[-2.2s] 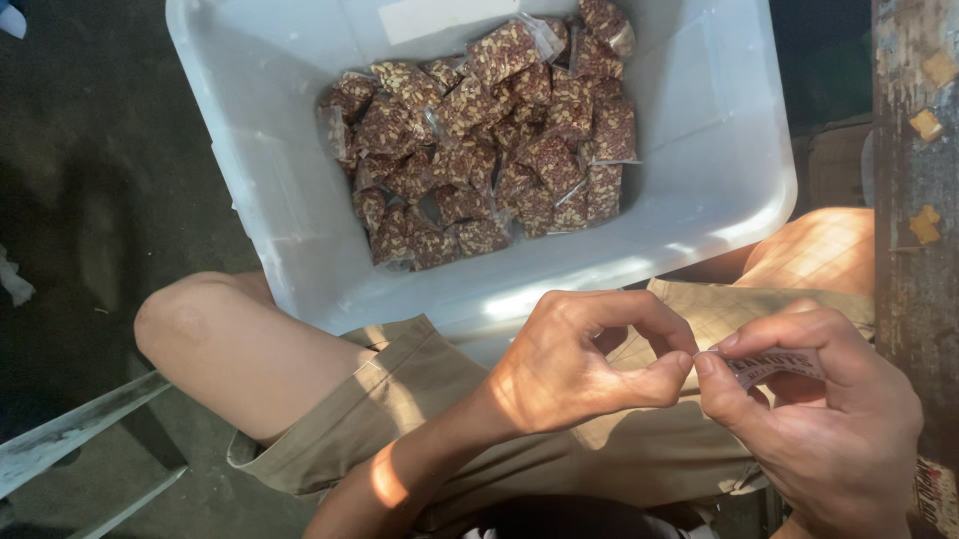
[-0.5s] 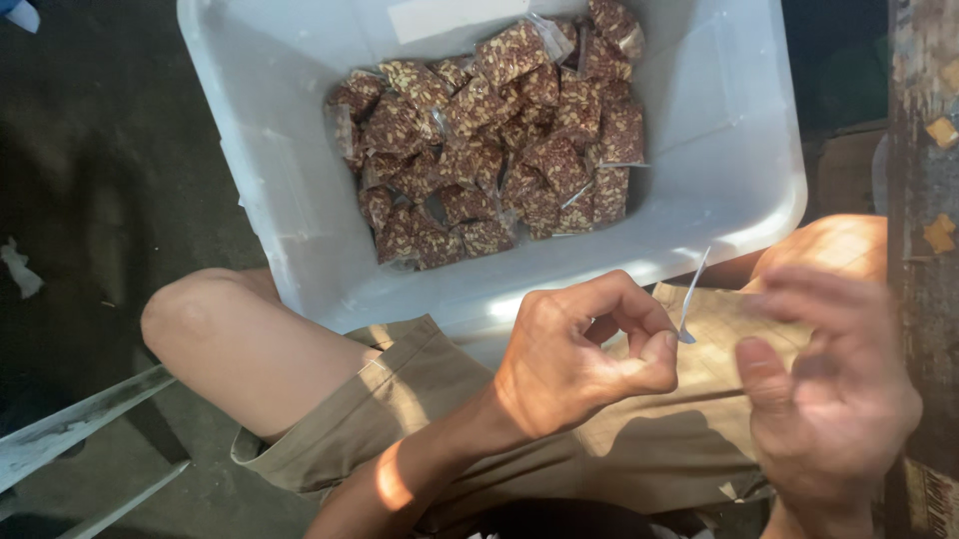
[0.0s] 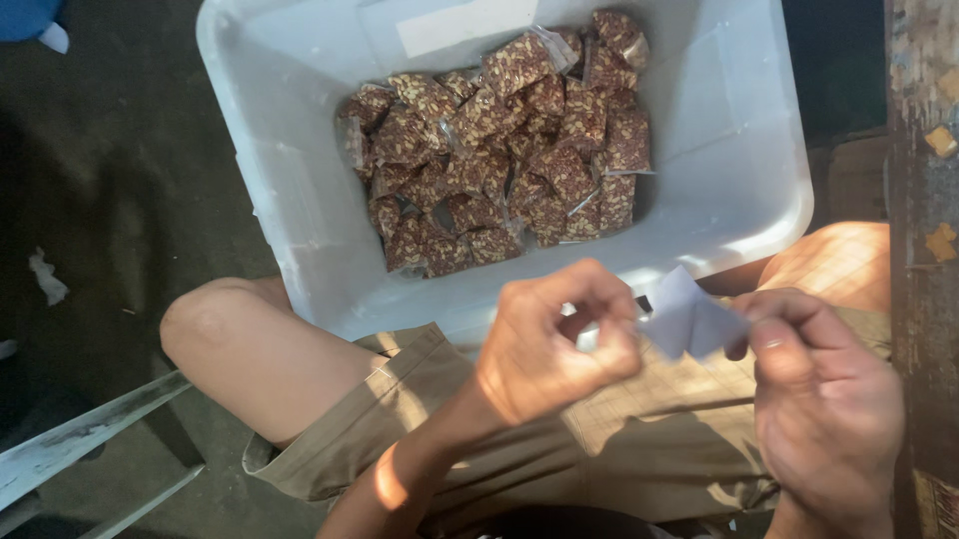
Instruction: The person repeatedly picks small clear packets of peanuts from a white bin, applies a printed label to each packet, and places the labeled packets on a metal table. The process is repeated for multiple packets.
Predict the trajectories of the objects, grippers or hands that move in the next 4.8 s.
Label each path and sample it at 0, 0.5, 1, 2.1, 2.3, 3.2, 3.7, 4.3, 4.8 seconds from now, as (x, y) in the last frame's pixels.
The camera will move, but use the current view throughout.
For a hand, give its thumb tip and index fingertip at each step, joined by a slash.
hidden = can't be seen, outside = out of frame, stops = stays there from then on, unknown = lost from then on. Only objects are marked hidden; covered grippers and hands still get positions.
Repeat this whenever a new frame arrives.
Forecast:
printed peanut label: (710, 320) (688, 257) (668, 293) (667, 384) (651, 369) (622, 282) (628, 282) (637, 288) (610, 295)
white label backing paper: (667, 322) (99, 95) (140, 80) stops
clear packet of peanuts: hidden hidden hidden (566, 214) (570, 220) (636, 238) (632, 256) (638, 266) (625, 275)
left hand: (624, 338)/(622, 320) (599, 318)/(552, 302) (687, 304)/(706, 282) (575, 190)/(558, 159) (573, 221)/(544, 217) (624, 308)/(646, 210) (630, 324)/(649, 232) (634, 299)/(648, 250) (572, 262)/(608, 249)
right hand: (763, 328)/(747, 313) (772, 286)/(755, 290) (706, 306)/(700, 312) (694, 364)/(714, 359) (688, 363)/(713, 357) (658, 282)/(653, 275) (656, 284)/(663, 283) (692, 260)/(653, 262) (703, 272)/(659, 273)

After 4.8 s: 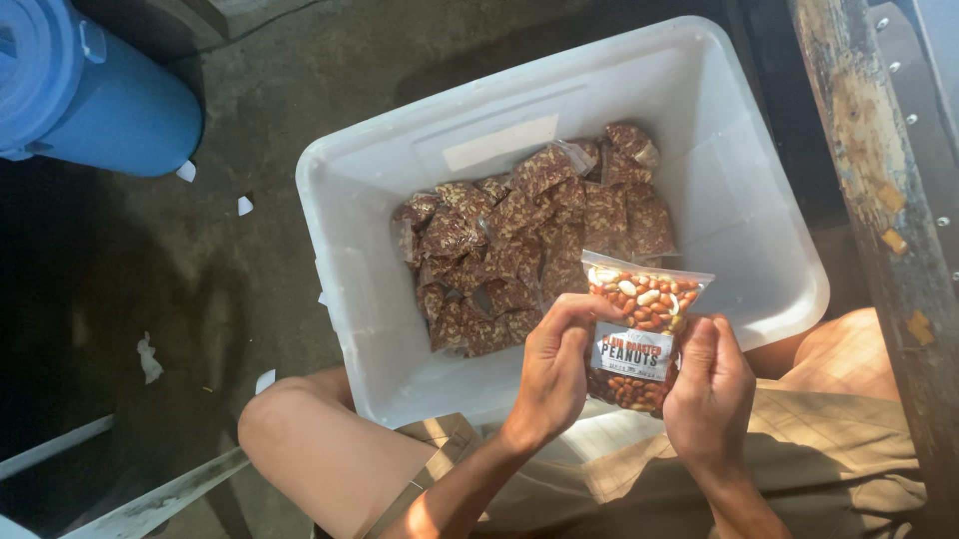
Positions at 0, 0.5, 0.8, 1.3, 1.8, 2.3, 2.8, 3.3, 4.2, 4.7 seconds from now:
printed peanut label: (632, 353) (672, 348) (663, 358) (643, 377) outside outside outside hidden hidden hidden
clear packet of peanuts: (640, 334) (666, 330) (659, 337) (648, 357) outside outside outside outside hidden hidden
printed peanut label: hidden hidden outside outside outside outside (851, 405) (807, 420) (820, 439) (819, 438)
left hand: (588, 325)/(617, 311) (648, 366)/(649, 301) (639, 377)/(647, 309) (633, 381)/(635, 324) outside outside (921, 386)/(925, 334) (730, 433)/(740, 413) (732, 452)/(734, 435) (728, 445)/(724, 433)
right hand: (704, 325)/(670, 329) (738, 331)/(689, 319) (735, 331)/(689, 328) (761, 370)/(705, 319) (780, 364)/(733, 367) (773, 361)/(745, 377) (885, 456)/(868, 375) (800, 440)/(846, 403) (768, 447)/(858, 413) (762, 444)/(861, 412)

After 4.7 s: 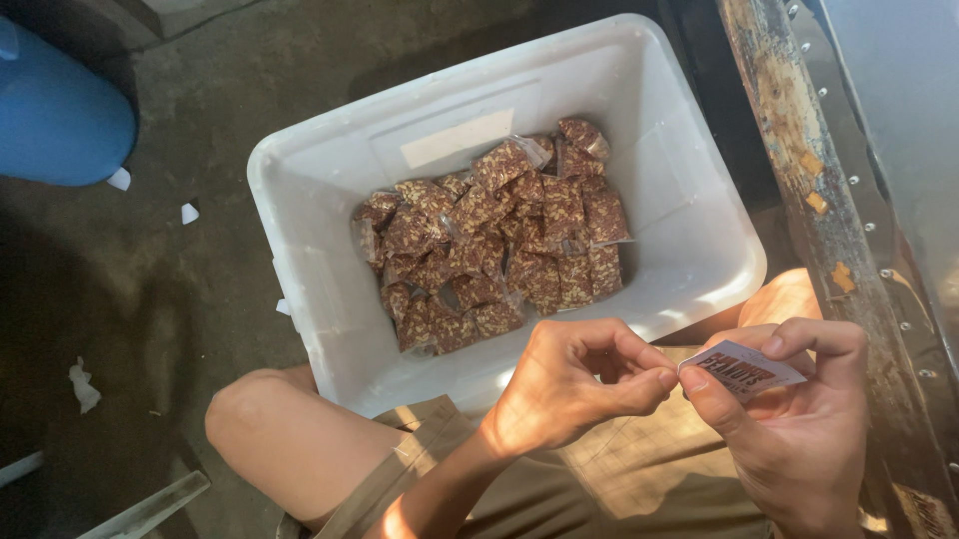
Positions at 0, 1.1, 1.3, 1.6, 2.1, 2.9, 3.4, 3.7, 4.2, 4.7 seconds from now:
printed peanut label: (742, 368) (754, 370) (755, 369) (754, 370) (753, 370) (749, 369) (738, 364) (692, 354) (668, 353) (714, 306)
white label backing paper: hidden hidden hidden hidden hidden hidden hidden hidden (659, 347) (258, 236)
left hand: (665, 380)/(662, 373) (671, 393)/(677, 380) (677, 391)/(674, 384) (677, 392)/(673, 385) (676, 392)/(672, 388) (676, 396)/(668, 388) (675, 402)/(671, 390) (676, 402)/(667, 387) (668, 392)/(653, 375) (302, 321)/(329, 336)
right hand: (696, 381)/(774, 342) (721, 392)/(783, 354) (720, 389)/(785, 357) (717, 391)/(785, 359) (718, 395)/(783, 359) (712, 392)/(780, 359) (720, 390)/(764, 349) (702, 373)/(712, 324) (717, 379)/(707, 371) (779, 327)/(756, 325)

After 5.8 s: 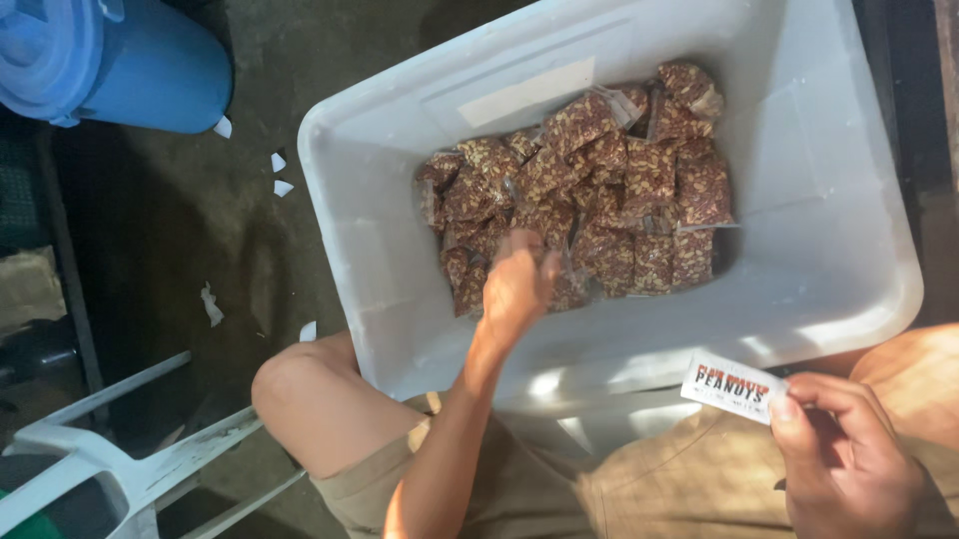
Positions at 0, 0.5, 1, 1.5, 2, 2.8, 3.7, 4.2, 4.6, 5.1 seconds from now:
printed peanut label: (733, 388) (775, 434) (749, 433) (732, 434) (646, 426) (622, 430) (625, 448) (617, 438) (613, 432) (597, 441)
clear packet of peanuts: hidden (547, 254) (581, 264) (585, 397) (581, 422) (590, 408) (610, 423) (602, 419) (600, 411) (601, 429)
left hand: (552, 260)/(531, 244) (557, 235)/(515, 230) (591, 291)/(553, 255) (596, 475)/(579, 416) (576, 525)/(564, 423) outside/(557, 428) (559, 537)/(579, 445) (545, 455)/(584, 408) (542, 445)/(580, 402) (592, 491)/(575, 430)
right hand: (783, 409)/(791, 397) (788, 409)/(789, 399) (785, 424)/(784, 409) (786, 481)/(771, 462) (651, 463)/(661, 456) (614, 470)/(629, 469) (655, 437)/(671, 382) (630, 477)/(645, 385) (631, 469)/(642, 387) (620, 446)/(631, 428)

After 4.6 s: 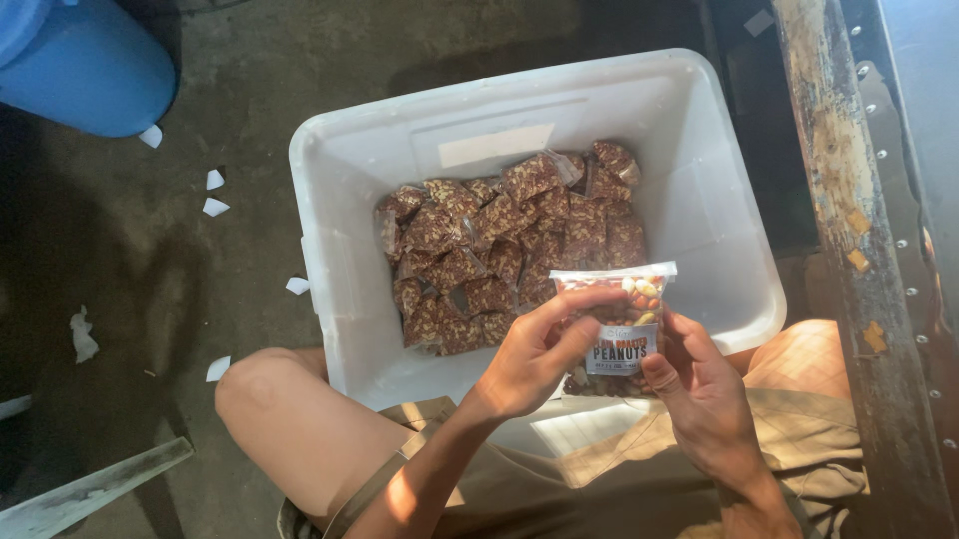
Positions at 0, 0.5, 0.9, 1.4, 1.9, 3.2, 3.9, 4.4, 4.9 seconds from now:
printed peanut label: (620, 350) (605, 360) (618, 278) outside outside outside outside outside hidden
clear packet of peanuts: (613, 331) (611, 347) (622, 276) outside outside outside outside outside hidden
printed peanut label: hidden hidden hidden outside outside outside outside outside (771, 392)
left hand: (596, 326)/(623, 296) (624, 374)/(611, 327) (626, 288)/(605, 250) outside outside outside outside outside (734, 401)/(731, 377)
right hand: (652, 357)/(647, 310) (647, 337)/(643, 336) (691, 348)/(651, 343) (688, 377)/(666, 376) (673, 387)/(665, 386) (683, 400)/(674, 398) (683, 396)/(675, 393) (716, 397)/(709, 385) (752, 402)/(728, 390)

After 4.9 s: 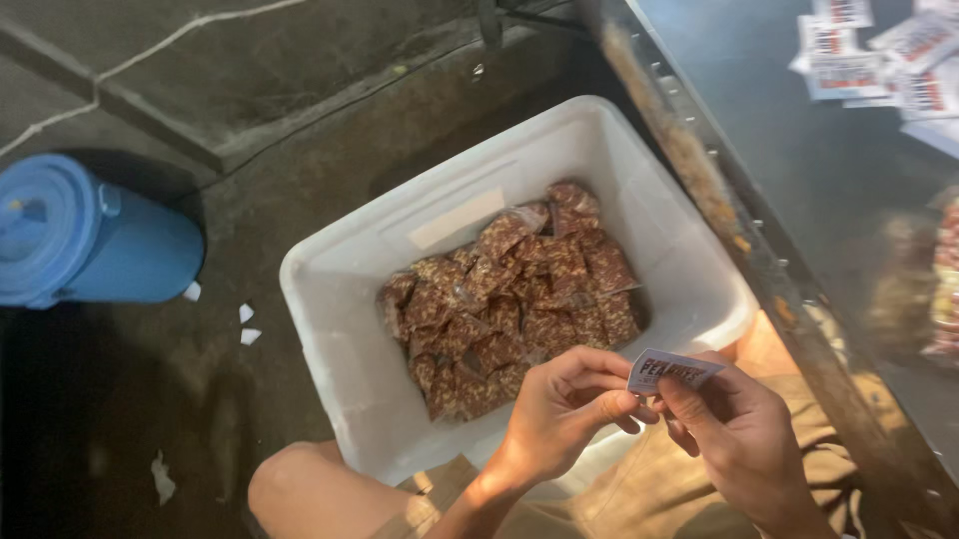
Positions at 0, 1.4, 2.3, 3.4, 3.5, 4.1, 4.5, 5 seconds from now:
printed peanut label: (673, 374) (636, 390) (633, 409) (646, 390) (646, 391) (649, 387) (645, 401) (652, 384)
left hand: (629, 394)/(633, 371) (584, 390)/(592, 384) stops
right hand: (670, 386)/(655, 381) (608, 390)/(630, 371) (605, 395)/(634, 377) (617, 392)/(643, 370) (615, 392)/(642, 371) (617, 387)/(646, 367) (609, 392)/(636, 373) (621, 385)/(649, 372)

